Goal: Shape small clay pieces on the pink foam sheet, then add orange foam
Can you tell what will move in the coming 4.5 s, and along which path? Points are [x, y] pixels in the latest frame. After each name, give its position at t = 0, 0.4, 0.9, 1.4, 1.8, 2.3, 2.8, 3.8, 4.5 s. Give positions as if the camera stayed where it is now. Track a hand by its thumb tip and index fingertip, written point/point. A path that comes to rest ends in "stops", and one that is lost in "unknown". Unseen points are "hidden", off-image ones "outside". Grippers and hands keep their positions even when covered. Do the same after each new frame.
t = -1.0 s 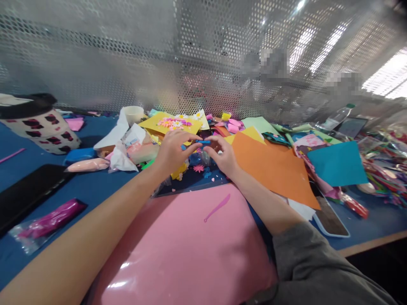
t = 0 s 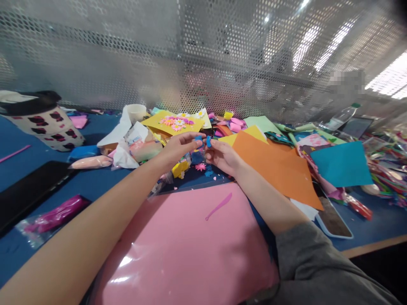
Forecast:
blue clay in clear wrapper: [200, 147] [193, 146] [196, 150] [195, 150] [196, 147] [179, 149] stops
large orange sheet: [275, 167] [275, 167] [275, 167] [275, 167] [275, 167] [275, 167] [275, 167] [275, 168] [249, 136]
left hand: [204, 144]/[204, 139] [202, 143]/[200, 146] [202, 144]/[199, 151] [202, 146]/[193, 154] [193, 132]/[198, 145] [213, 159]/[216, 139] [211, 161]/[219, 161] [213, 180]/[213, 175] [215, 149]/[219, 143]
right hand: [208, 141]/[205, 143] [200, 148]/[203, 144] [203, 146]/[203, 144] [198, 152]/[198, 147] [198, 151]/[199, 146] [208, 133]/[199, 144] [235, 129]/[234, 152] [247, 180]/[246, 167] [295, 143]/[281, 142]

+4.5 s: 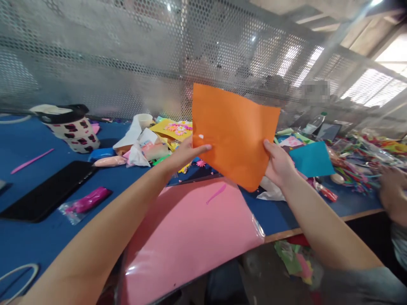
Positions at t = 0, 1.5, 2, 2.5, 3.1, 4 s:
large orange sheet: [234, 136] [238, 169] [218, 188] [207, 185] [191, 172] [207, 159]
left hand: [212, 145]/[214, 142] [196, 175]/[214, 173] [190, 184]/[204, 178] [181, 174]/[185, 166] [155, 146]/[178, 153] [192, 196]/[206, 190]

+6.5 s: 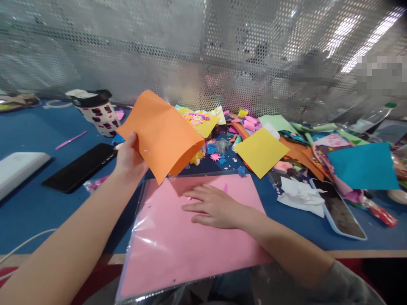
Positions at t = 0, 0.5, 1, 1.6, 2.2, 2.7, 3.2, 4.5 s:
large orange sheet: [162, 136] [195, 187] [203, 201] [205, 203] [207, 176] [194, 188] [214, 165] [207, 183]
pink plastic clay knife: [226, 189] hidden hidden hidden hidden [222, 204] stops
left hand: [135, 133]/[146, 127] [187, 158]/[190, 158] [189, 152]/[195, 156] [194, 158]/[198, 164] [196, 166]/[198, 164] [183, 152]/[189, 154] [174, 144]/[189, 149] [182, 152]/[184, 146]
right hand: [192, 220]/[182, 210] [226, 163]/[218, 166] [217, 171]/[214, 163] [226, 160]/[214, 164] [234, 157]/[229, 150] [238, 167]/[236, 168] [252, 146]/[245, 149] [243, 165]/[236, 165]

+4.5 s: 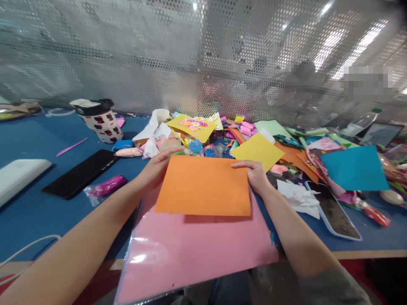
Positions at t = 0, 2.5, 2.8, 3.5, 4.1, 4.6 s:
large orange sheet: [205, 186] [194, 171] [195, 171] [204, 156] [201, 145] [201, 163]
right hand: [239, 168]/[233, 169] [221, 175]/[221, 177] [220, 176]/[218, 175] [225, 168]/[223, 162] [220, 165]/[218, 164] [235, 161]/[224, 165]

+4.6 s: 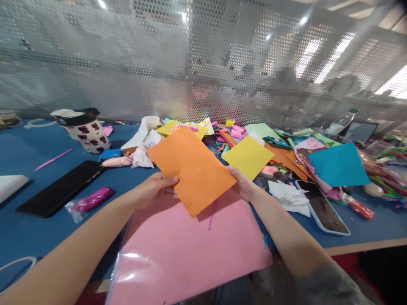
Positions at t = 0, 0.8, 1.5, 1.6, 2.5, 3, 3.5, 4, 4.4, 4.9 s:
large orange sheet: [191, 169] [200, 175] [200, 177] [200, 178] [202, 181] [202, 181] [202, 182] [201, 180] stops
teal card: [339, 165] [339, 165] [339, 165] [339, 165] [345, 153] [304, 135] [240, 193] stops
maroon floral card: hidden hidden hidden hidden [324, 156] [322, 155] [319, 155] [295, 155] [250, 163] [251, 168]
pink and blue patterned card: hidden hidden hidden hidden hidden hidden hidden [272, 147] [272, 145] [261, 148]
left hand: [181, 180]/[183, 181] [192, 182]/[193, 184] [190, 184]/[193, 184] [190, 184]/[193, 185] stops
right hand: [225, 165]/[215, 170] [215, 172]/[211, 173] [225, 160]/[222, 163] [232, 159]/[228, 161] [334, 162]/[352, 148] [317, 134]/[314, 129] [302, 165]/[303, 155] [300, 170]/[294, 165] [263, 175]/[254, 170] [320, 156]/[322, 151]

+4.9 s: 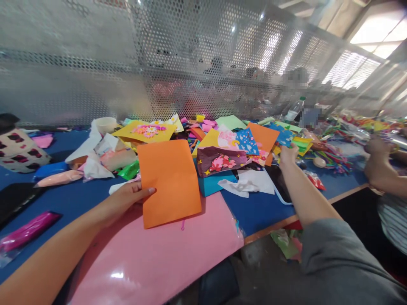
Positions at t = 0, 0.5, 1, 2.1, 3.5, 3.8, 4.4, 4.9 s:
large orange sheet: [169, 181] [169, 181] [168, 181] [169, 184] [63, 150] [69, 151] [82, 154] [47, 148]
maroon floral card: [221, 161] [221, 161] [221, 161] [221, 161] [199, 184] [211, 180] [209, 141] [213, 142]
blue card with yellow pattern: [281, 135] [276, 135] [271, 135] stops
moon and flowers card: hidden hidden hidden hidden [154, 183] [156, 188] [156, 188] [155, 172]
left hand: [157, 190]/[162, 188] [158, 188]/[161, 189] [157, 188]/[162, 188] [154, 188]/[162, 189] [60, 166]/[62, 164] [60, 166]/[62, 164] [71, 166]/[74, 163] [41, 168]/[46, 163]

